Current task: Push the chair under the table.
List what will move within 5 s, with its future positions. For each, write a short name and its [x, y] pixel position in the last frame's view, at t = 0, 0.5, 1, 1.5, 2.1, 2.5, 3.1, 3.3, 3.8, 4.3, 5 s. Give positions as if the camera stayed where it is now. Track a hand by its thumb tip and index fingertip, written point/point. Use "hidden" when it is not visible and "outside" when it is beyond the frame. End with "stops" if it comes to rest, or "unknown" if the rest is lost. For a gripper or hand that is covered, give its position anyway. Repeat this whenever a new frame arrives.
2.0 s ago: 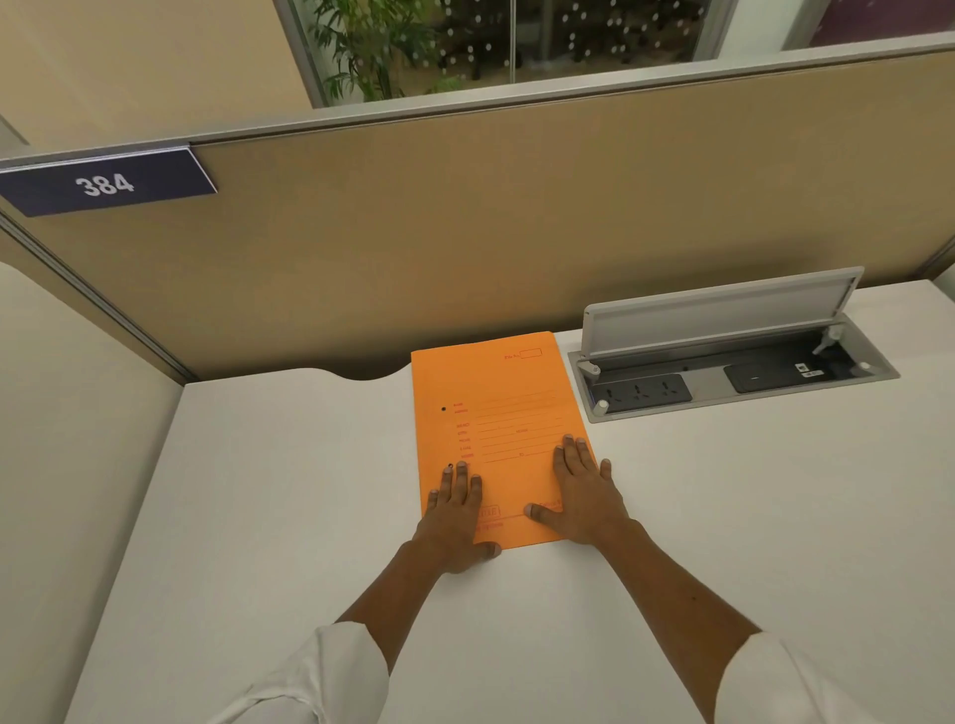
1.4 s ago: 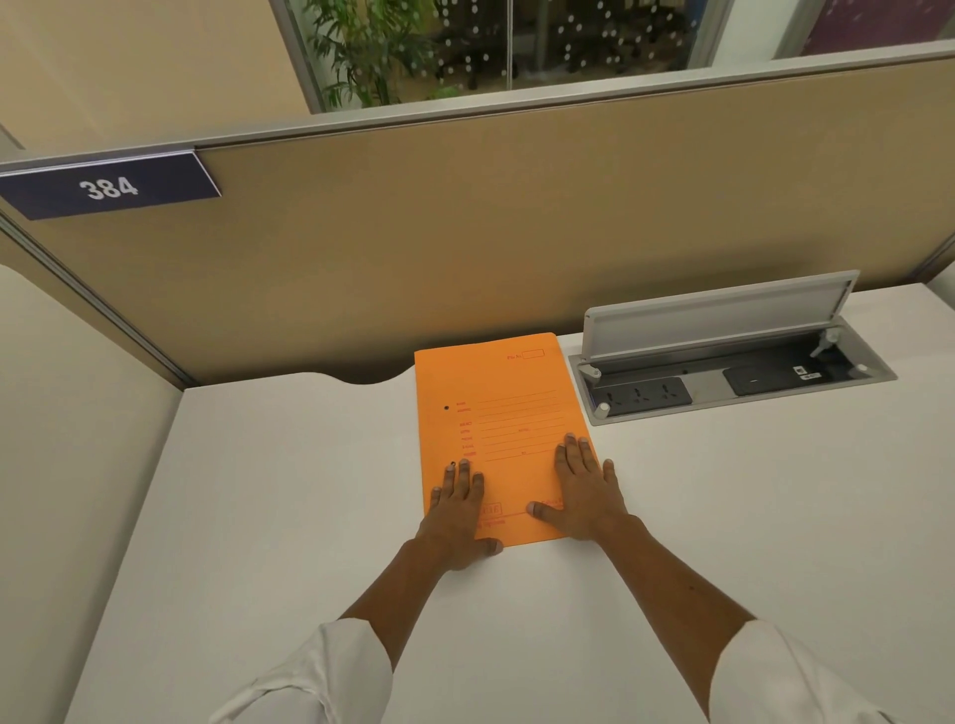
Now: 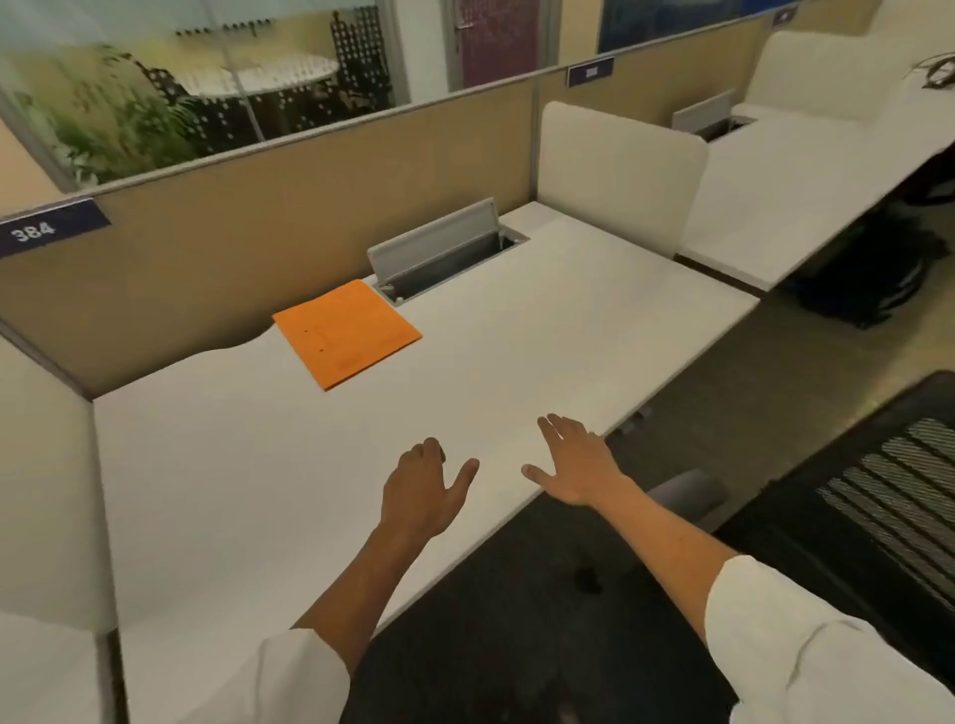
black mesh office chair: [813, 545] [813, 545] outside outside outside outside outside [942, 685] [942, 686] outside outside
left hand: [473, 459]/[441, 456] [813, 603]/[762, 600] outside outside outside outside outside outside outside outside unknown
right hand: [523, 464]/[542, 414] [928, 620]/[951, 574] outside outside outside outside outside outside outside outside outside

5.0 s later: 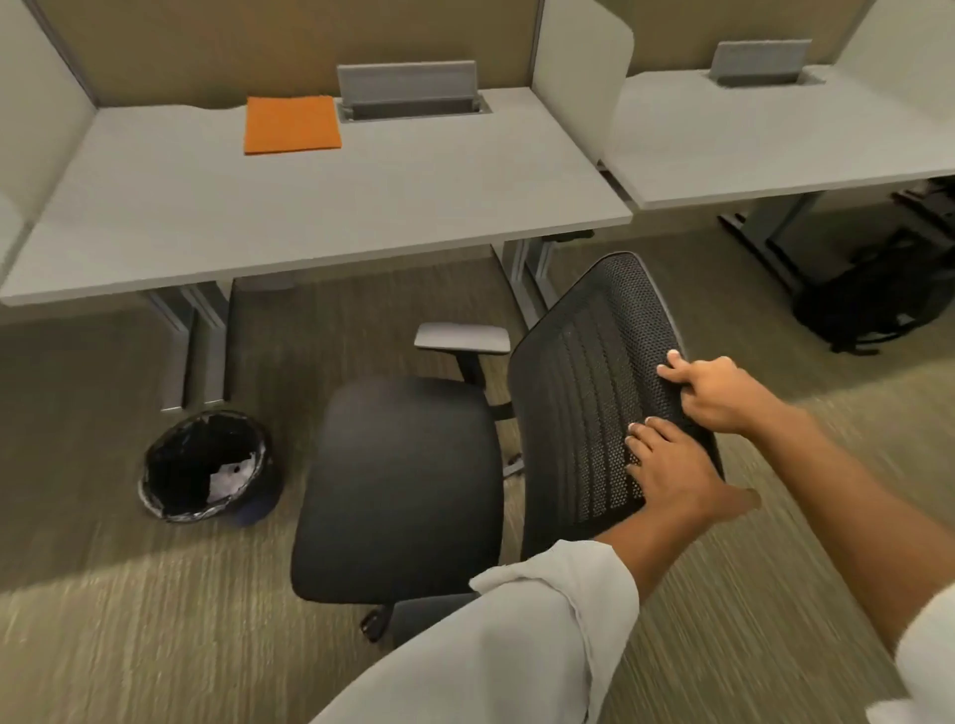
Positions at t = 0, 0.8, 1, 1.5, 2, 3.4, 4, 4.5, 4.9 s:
black mesh office chair: [515, 455] [511, 520] [489, 537] [454, 586] [470, 589] [391, 369] [355, 306] [335, 278] [327, 268]
right hand: [689, 395]/[658, 368] [679, 505]/[633, 446] [659, 561]/[612, 486] [566, 661]/[547, 553] [530, 645]/[537, 542] [403, 368]/[452, 357] [356, 281]/[407, 288] [345, 243]/[384, 240] [333, 228]/[372, 226]

